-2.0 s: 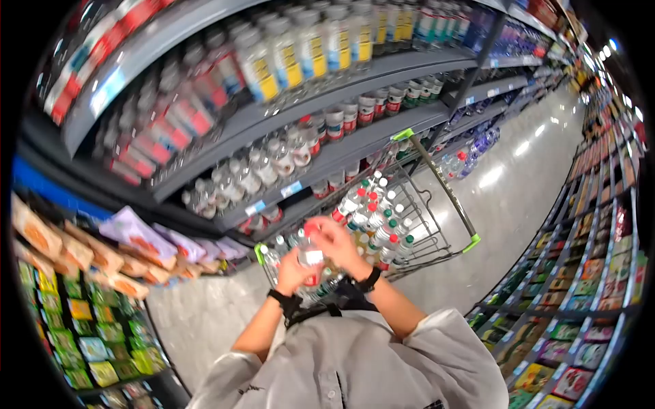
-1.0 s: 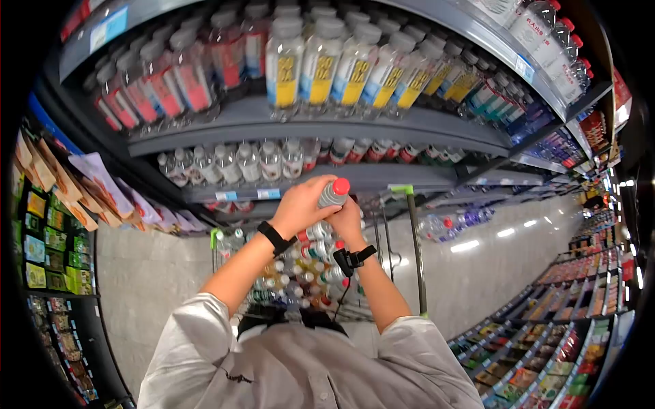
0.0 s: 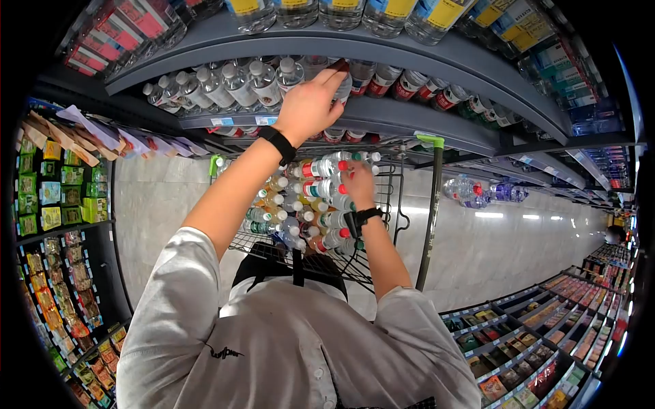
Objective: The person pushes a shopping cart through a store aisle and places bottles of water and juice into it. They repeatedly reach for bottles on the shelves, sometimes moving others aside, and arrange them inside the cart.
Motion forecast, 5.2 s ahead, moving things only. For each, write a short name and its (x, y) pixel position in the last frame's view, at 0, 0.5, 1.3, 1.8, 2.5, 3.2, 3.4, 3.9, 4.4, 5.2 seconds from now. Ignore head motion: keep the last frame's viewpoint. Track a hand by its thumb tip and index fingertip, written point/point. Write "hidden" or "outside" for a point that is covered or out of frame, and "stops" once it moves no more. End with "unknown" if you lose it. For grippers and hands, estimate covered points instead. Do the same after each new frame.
red-capped water bottle: (323, 188) (315, 193) (304, 227) (383, 151) (370, 89) (363, 87) stops
red-capped water bottle: (331, 240) (331, 240) (331, 240) (331, 240) (331, 240) (329, 242) (331, 240) (315, 256) (371, 255) (414, 100)
left hand: (338, 99)/(343, 71) (286, 198)/(289, 179) (304, 240)/(320, 230) (363, 173)/(390, 131) (374, 102)/(378, 74) (316, 196)/(323, 185) (297, 242)/(303, 238) (290, 251)/(295, 234) (324, 285)/(336, 254) (416, 124)/(426, 90)
right hand: (345, 169)/(349, 161) (310, 205)/(310, 193) (318, 233)/(329, 216) (362, 162)/(379, 141) (358, 104)/(374, 90) (336, 239)/(339, 222) (334, 242)/(338, 228) (320, 262)/(337, 260) (410, 260)/(415, 237) (392, 108)/(417, 92)

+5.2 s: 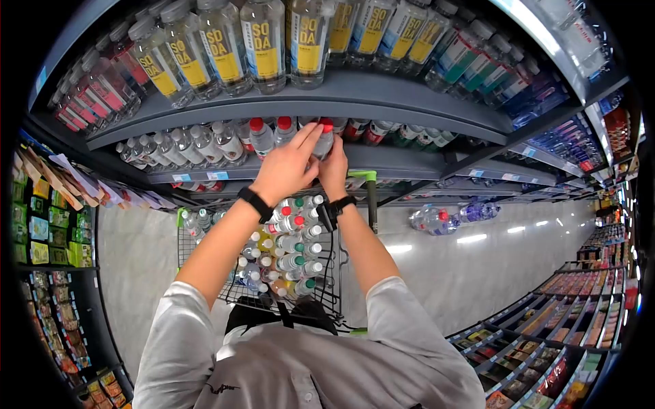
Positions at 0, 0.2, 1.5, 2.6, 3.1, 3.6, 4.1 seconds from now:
red-capped water bottle: (323, 140) (319, 136) (310, 135) stops
red-capped water bottle: (279, 214) (279, 214) (257, 228) (324, 223) (341, 139) (340, 134) (335, 135)
left hand: (314, 162)/(319, 129) (314, 150)/(315, 124) (236, 257)/(231, 240) (296, 235)/(312, 199) (340, 146)/(352, 125) (333, 139)/(334, 129) (264, 250)/(268, 238)
right hand: (309, 152)/(330, 133) (307, 146)/(324, 130) (252, 225)/(260, 219) (310, 233)/(331, 212) (332, 149)/(350, 132) (327, 165)/(337, 157) (291, 220)/(291, 213)

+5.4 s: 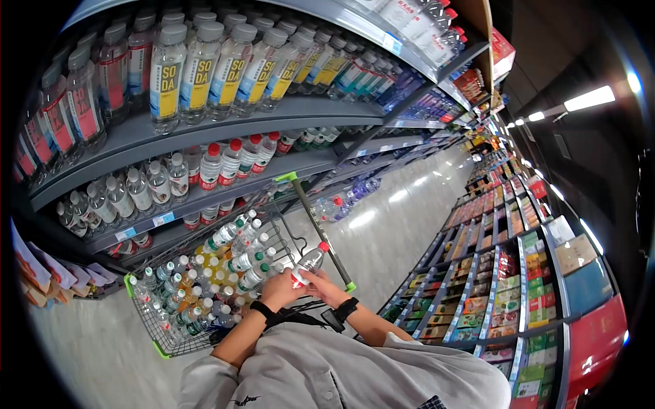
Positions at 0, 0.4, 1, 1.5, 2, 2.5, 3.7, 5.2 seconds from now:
wire shopping cart with green corners: (225, 271) (225, 271) (225, 271) (225, 271) (223, 276) (226, 285) (262, 286) (296, 249)
red-capped water bottle: (308, 265) (320, 192) (291, 149) (288, 145) (279, 150) stops
left hand: (305, 285)/(288, 274) (319, 210)/(314, 188) (303, 153)/(307, 135) (303, 153)/(299, 141) (189, 320)/(183, 312) (217, 354)/(209, 347) (254, 352)/(247, 352) (271, 310)/(261, 315)
right hand: (302, 268)/(301, 267) (311, 207)/(314, 192) (282, 157)/(291, 143) (286, 171)/(292, 153) (337, 274)/(342, 266) (343, 296)/(347, 294) (374, 293)/(377, 292) (366, 248)/(364, 243)

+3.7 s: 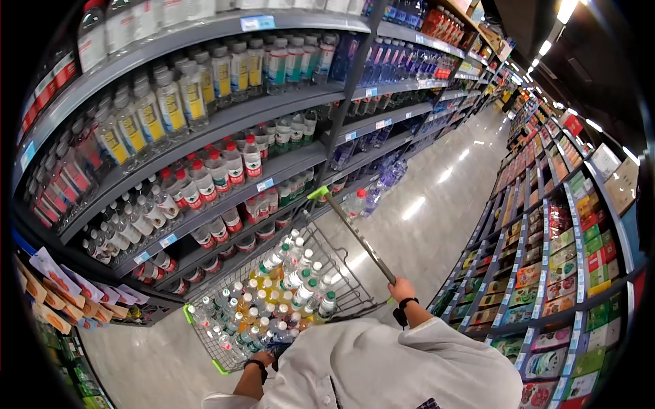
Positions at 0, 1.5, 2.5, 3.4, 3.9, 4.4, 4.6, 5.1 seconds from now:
wire shopping cart with green corners: (281, 291) (310, 249) stops
green-capped water bottle: (326, 306) (326, 306) (335, 191) (276, 144) stops
green-capped water bottle: (305, 292) (305, 292) (305, 292) (305, 292) (333, 230) (335, 232) (336, 233) (316, 155)
left hand: (273, 356)/(269, 357) (284, 313)/(277, 319) (336, 208)/(325, 194) (282, 153)/(268, 154) (307, 200)/(304, 197) (339, 244)/(326, 235) (338, 239)/(327, 227) (318, 167)/(305, 157)
right hand: (388, 283)/(393, 280) (373, 234)/(372, 229) (335, 185)/(336, 181) (274, 134)/(279, 129) (336, 216)/(330, 207) (338, 231)/(327, 221) (337, 224)/(325, 220) (314, 158)/(311, 148)

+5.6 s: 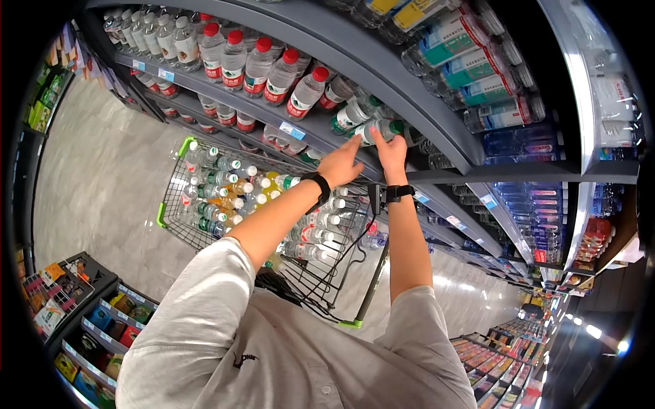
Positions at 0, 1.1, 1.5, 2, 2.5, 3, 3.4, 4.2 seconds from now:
green-capped water bottle: hidden (281, 240) (284, 231) (327, 227) (380, 173) (393, 149) (389, 143) (390, 144)
left hand: (360, 164)/(358, 134) (267, 254)/(266, 252) (270, 241)/(269, 237) (308, 244)/(319, 220) (360, 197)/(365, 159) (379, 178)/(381, 142) (380, 176)/(382, 141) (286, 202)/(289, 193)
right hand: (372, 126)/(378, 129) (266, 258)/(269, 264) (278, 250)/(280, 250) (340, 222)/(345, 212) (390, 163)/(400, 165) (406, 143)/(413, 140) (404, 131)/(414, 123) (324, 191)/(329, 178)

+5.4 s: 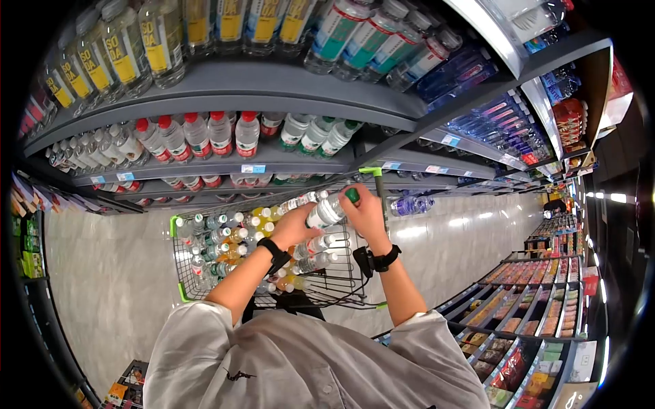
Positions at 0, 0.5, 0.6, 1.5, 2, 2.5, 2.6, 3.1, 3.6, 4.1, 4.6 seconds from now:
wire shopping cart with green corners: (271, 251) (271, 251) (271, 251) (275, 249) (271, 249) (276, 265) (280, 267) (318, 269) (356, 269) (361, 267) (352, 258)
green-capped water bottle: (331, 211) (364, 147) (362, 142) (357, 142) (357, 142) (357, 142) (357, 142) (357, 142) hidden hidden hidden
left hand: (321, 229)/(317, 204) (362, 181)/(350, 157) (363, 177)/(351, 153) (191, 266)/(183, 262) (190, 284)/(174, 272) (203, 289)/(199, 291) (208, 291)/(203, 293) (251, 302)/(240, 294) (316, 311)/(309, 306) (309, 304)/(304, 303) (322, 297)/(315, 298)
right hand: (342, 195)/(347, 191) (369, 139)/(376, 136) (367, 135)/(374, 131) (380, 272)/(393, 261) (375, 302)/(380, 306) (372, 337)/(373, 341) (373, 339)/(374, 343) (400, 330)/(400, 332) (434, 308)/(434, 308) (441, 307)/(442, 306) (441, 289)/(449, 283)

